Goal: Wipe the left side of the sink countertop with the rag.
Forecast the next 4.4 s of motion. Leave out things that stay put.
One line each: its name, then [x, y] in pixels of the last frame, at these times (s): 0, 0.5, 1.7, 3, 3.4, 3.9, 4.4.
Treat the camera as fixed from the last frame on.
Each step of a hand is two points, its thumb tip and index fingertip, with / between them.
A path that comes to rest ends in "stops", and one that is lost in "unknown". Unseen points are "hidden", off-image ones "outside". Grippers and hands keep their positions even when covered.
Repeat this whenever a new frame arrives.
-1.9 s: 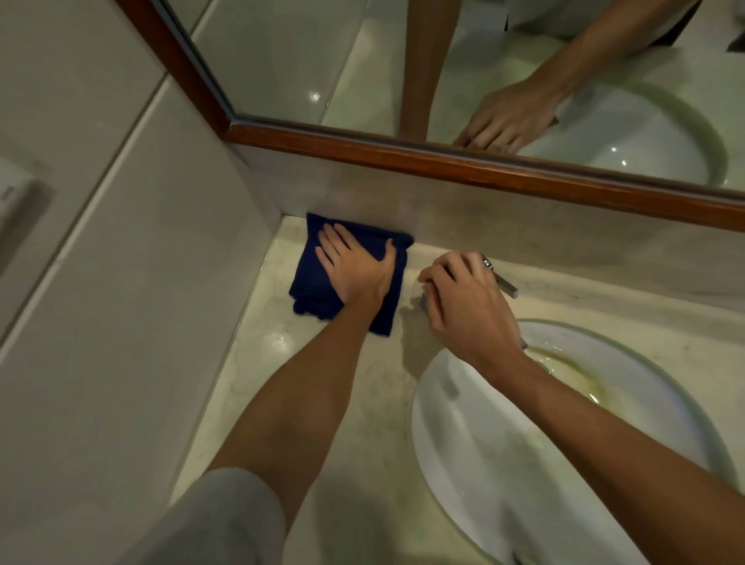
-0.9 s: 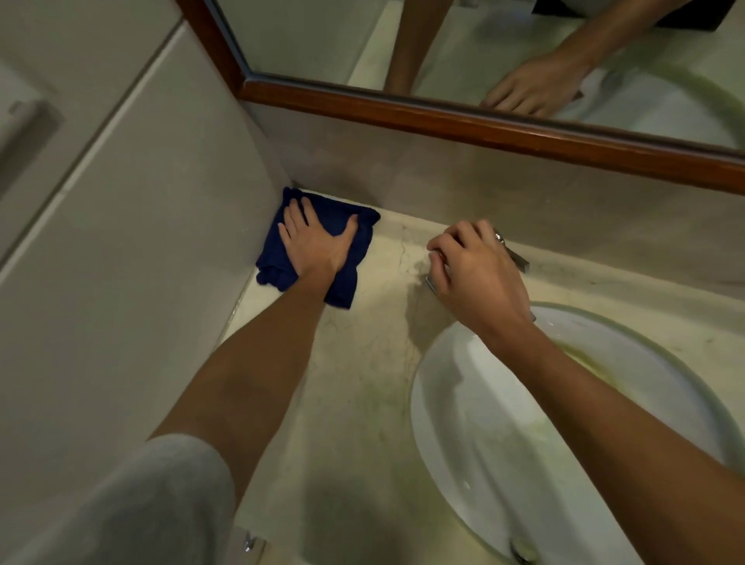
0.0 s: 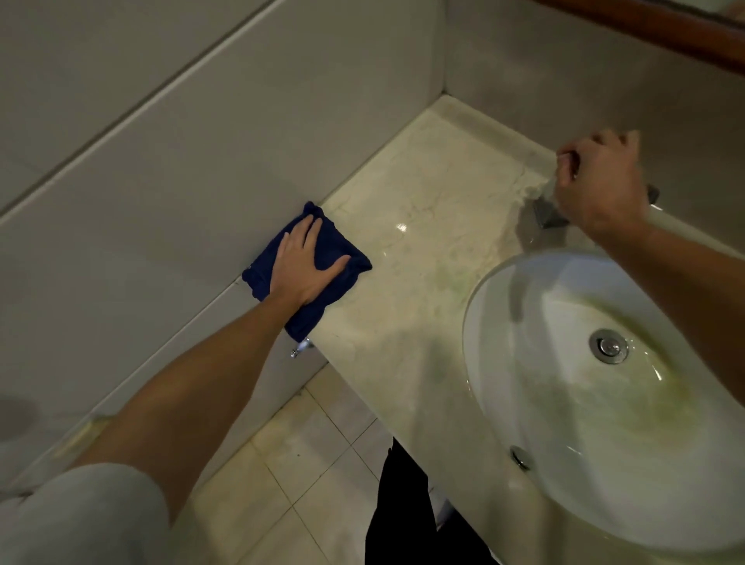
dark blue rag: [306, 270] [373, 350] [399, 320] [484, 168] [489, 258] [407, 322] [465, 193]
left hand: [346, 254]/[316, 220] [423, 329]/[374, 286] [443, 290]/[380, 262] [517, 154]/[482, 131] [526, 254]/[492, 219] [435, 303]/[389, 275] [509, 188]/[461, 160]

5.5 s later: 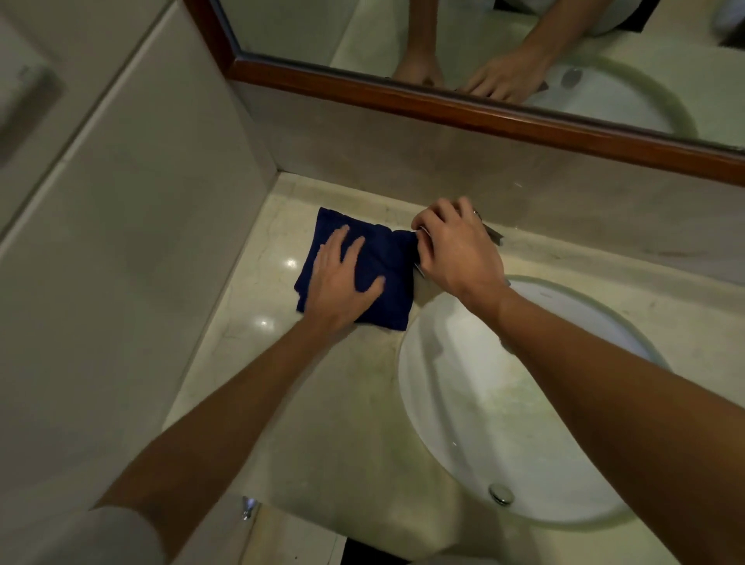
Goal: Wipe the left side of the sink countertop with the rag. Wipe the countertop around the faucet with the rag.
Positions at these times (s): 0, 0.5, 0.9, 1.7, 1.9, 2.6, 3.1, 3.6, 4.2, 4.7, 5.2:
dark blue rag: [360, 268] [359, 264] [357, 260] [366, 217] [366, 216] [406, 219] [406, 219] [404, 219] [504, 233] [491, 234] [574, 263]
left hand: [382, 276]/[357, 237] [335, 300]/[348, 288] [363, 253]/[355, 254] [403, 223]/[393, 214] [383, 230]/[374, 210] [385, 266]/[378, 238] [405, 286]/[391, 263] stops
right hand: [424, 231]/[422, 226] [423, 231]/[421, 223] [424, 231]/[423, 224] [423, 230]/[424, 224] [422, 229]/[420, 225] [424, 229]/[422, 225] [522, 189]/[509, 173] [460, 242]/[463, 228] [515, 258]/[524, 219] [455, 234]/[451, 228] [529, 262]/[524, 243]

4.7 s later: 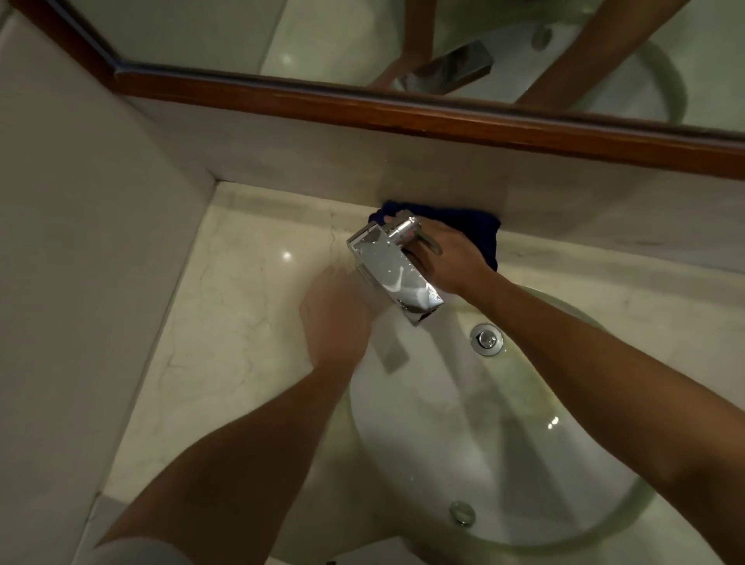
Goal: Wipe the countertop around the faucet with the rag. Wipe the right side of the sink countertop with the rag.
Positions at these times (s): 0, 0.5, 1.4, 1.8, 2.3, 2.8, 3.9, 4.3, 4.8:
dark blue rag: [442, 235] [535, 261] [480, 276] [461, 239] [654, 287] [636, 317] [685, 403] [708, 525] [711, 526]
left hand: [354, 301]/[339, 274] [353, 301]/[339, 275] [354, 300]/[340, 274] [354, 299]/[339, 274] [353, 301]/[339, 275] [348, 306]/[340, 280] [513, 481]/[495, 469] [625, 501]/[614, 525] [711, 500]/[681, 472]
right hand: [395, 243]/[397, 233] [485, 265]/[480, 242] [443, 311]/[428, 290] [424, 259]/[413, 225] [601, 288]/[594, 258] [579, 322]/[573, 288] [640, 411]/[627, 375] [663, 525]/[660, 472] [717, 528]/[733, 538]

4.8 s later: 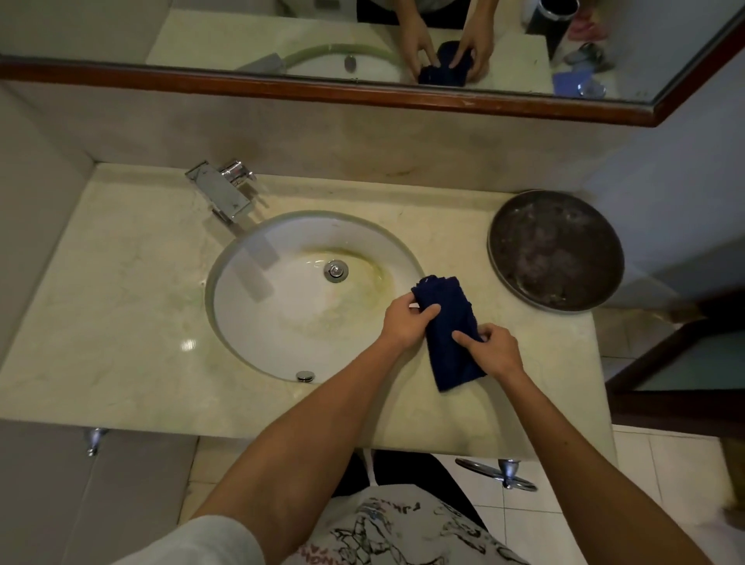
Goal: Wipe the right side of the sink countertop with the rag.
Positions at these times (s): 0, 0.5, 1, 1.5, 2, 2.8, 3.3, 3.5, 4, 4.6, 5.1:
dark blue rag: [449, 332] [447, 327] [450, 330] [439, 328] [446, 283] [443, 251] [451, 355] [437, 368] [426, 351] [424, 353] [424, 340]
left hand: [438, 309]/[430, 304] [465, 379]/[458, 347] [442, 357]/[447, 350] [433, 315]/[433, 301] [451, 305]/[439, 264] [431, 223]/[448, 220] [428, 370]/[433, 372] [416, 382]/[422, 382] [421, 392]/[411, 345] [409, 336]/[413, 318] [409, 325]/[407, 314]
right hand: [453, 333]/[466, 340] [456, 334]/[464, 343] [474, 369]/[455, 340] [457, 299]/[447, 287] [467, 244]/[491, 228] [529, 221]/[518, 207] [511, 378]/[508, 364] [481, 386]/[482, 381] [433, 379]/[436, 350] [429, 325]/[414, 286] [449, 321]/[449, 314]

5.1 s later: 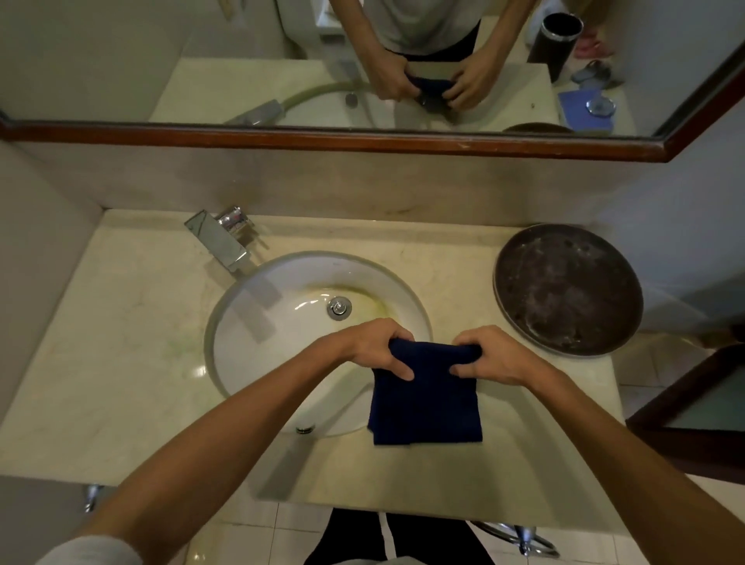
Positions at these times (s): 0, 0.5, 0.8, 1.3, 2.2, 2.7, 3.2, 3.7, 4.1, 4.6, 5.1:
dark blue rag: [426, 393] [400, 248] [394, 249] [344, 244] [432, 256] [452, 339] [563, 422] [537, 474] [452, 378] [447, 392] [361, 461]
left hand: [409, 376]/[408, 364] [359, 228]/[342, 214] [351, 342]/[353, 345] [353, 361]/[355, 379] [347, 393]/[349, 410] [344, 395]/[346, 411] [346, 404]/[346, 415] [345, 404]/[345, 417] [348, 402]/[349, 412] [347, 398]/[349, 408] [327, 405]/[333, 387]
right hand: [453, 371]/[453, 364] [426, 224]/[429, 202] [383, 249]/[396, 229] [337, 251]/[345, 227] [412, 250]/[430, 227] [430, 333]/[453, 306] [549, 409]/[578, 383] [522, 464]/[560, 446] [430, 366]/[461, 342] [425, 381]/[456, 355] [335, 451]/[369, 419]

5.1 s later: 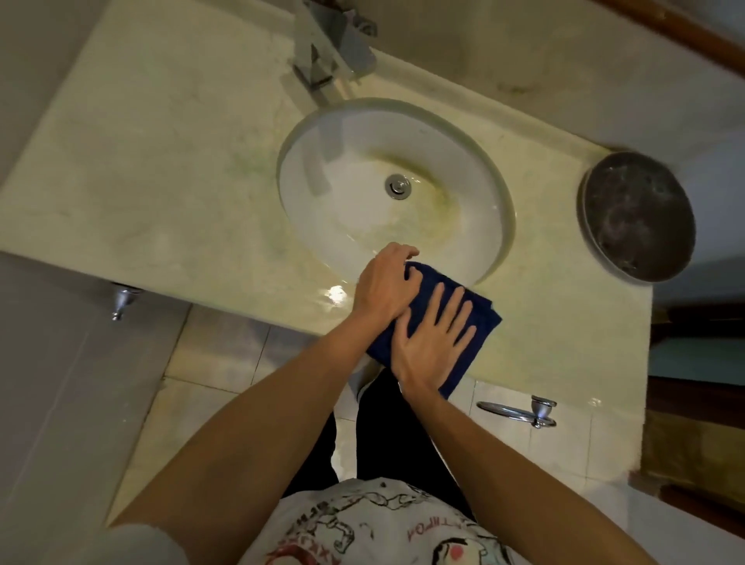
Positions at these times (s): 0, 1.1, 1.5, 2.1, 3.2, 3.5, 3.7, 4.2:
dark blue rag: [433, 325] [243, 191] [327, 298] [457, 337] [463, 339] [477, 334] [478, 336] [464, 314]
left hand: [411, 266]/[415, 252] [215, 196]/[200, 177] [263, 220]/[257, 207] [269, 228]/[255, 203] [441, 314]/[444, 285] [456, 311]/[472, 294] [459, 355]/[455, 334] [375, 273]/[378, 274]
right hand: [410, 311]/[445, 290] [220, 205]/[227, 159] [303, 297]/[310, 253] [444, 334]/[456, 297] [472, 312]/[472, 286] [505, 328]/[507, 312] [461, 373]/[469, 332] [474, 336]/[466, 304]

